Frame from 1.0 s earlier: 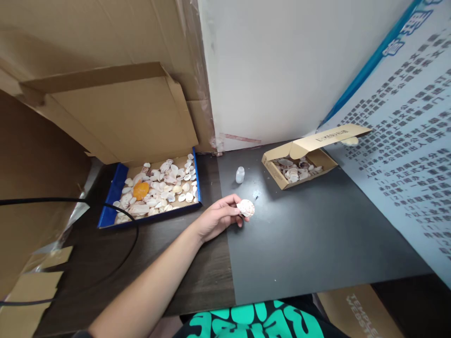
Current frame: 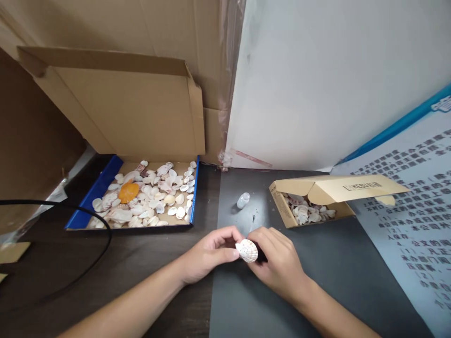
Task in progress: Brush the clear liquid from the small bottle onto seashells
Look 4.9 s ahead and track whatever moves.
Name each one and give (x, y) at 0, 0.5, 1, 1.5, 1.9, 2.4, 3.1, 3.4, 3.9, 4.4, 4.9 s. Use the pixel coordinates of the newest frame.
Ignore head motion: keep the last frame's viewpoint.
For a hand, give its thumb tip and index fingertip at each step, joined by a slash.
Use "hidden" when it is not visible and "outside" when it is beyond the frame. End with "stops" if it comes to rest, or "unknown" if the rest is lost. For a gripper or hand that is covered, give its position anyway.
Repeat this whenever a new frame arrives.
white ribbed seashell: (247, 250) (237, 230) (235, 230) (236, 231) (235, 230) (236, 229) (236, 228) (236, 227) (237, 228) stops
black bottle cap with brush: (258, 246) (248, 254) (253, 248) (252, 244) (254, 247) (252, 247) (256, 251) (256, 247) stops
left hand: (243, 256)/(241, 253) (238, 234)/(230, 235) (239, 238)/(231, 237) (239, 237)/(232, 237) (242, 238)/(233, 237) (241, 237)/(231, 237) (241, 234)/(231, 236) (241, 234)/(231, 236) (240, 236)/(231, 237) stops
right hand: (244, 245)/(249, 249) (256, 268)/(249, 263) (257, 265)/(248, 258) (264, 254)/(250, 255) (260, 255)/(250, 259) (258, 258)/(248, 262) (258, 264)/(253, 268) (260, 255)/(252, 257) (263, 252)/(256, 252) (262, 255)/(257, 264) (264, 255)/(260, 265)

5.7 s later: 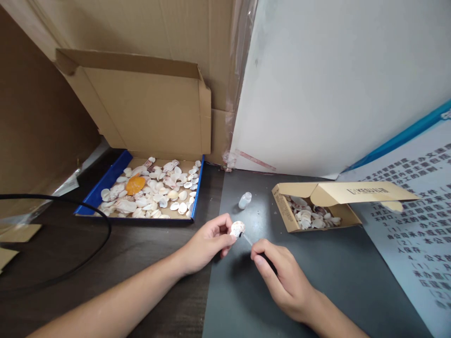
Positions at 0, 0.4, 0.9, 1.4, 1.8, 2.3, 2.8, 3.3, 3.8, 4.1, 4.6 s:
right hand: (256, 256)/(256, 267) (255, 258)/(255, 269) (254, 258)/(254, 268) (254, 258)/(254, 268) (258, 254)/(256, 265) (256, 260)/(256, 268) (257, 261)/(251, 258) (259, 256)/(249, 244) (259, 259)/(250, 256) (257, 256)/(249, 258) (254, 259)/(249, 262)

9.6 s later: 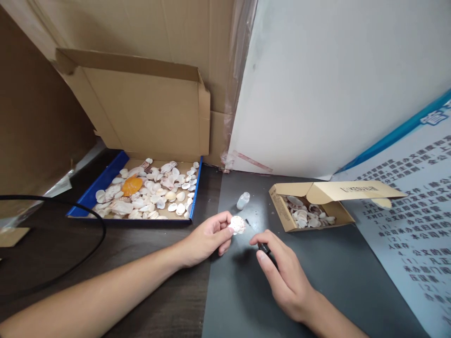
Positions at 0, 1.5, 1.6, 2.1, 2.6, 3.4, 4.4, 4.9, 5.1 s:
black bottle cap with brush: (259, 241) (257, 244) (250, 250) (252, 248) (251, 248) (253, 244) (257, 249) (261, 243) (256, 248)

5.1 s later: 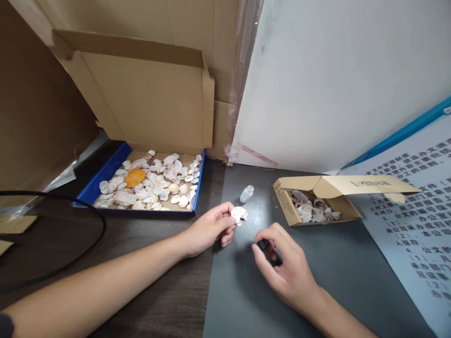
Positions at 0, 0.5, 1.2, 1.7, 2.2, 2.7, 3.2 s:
white ribbed seashell: (239, 215) (239, 219) (244, 220) (242, 224) stops
left hand: (241, 218)/(231, 221) (244, 223)/(238, 224) (246, 223)/(235, 223) stops

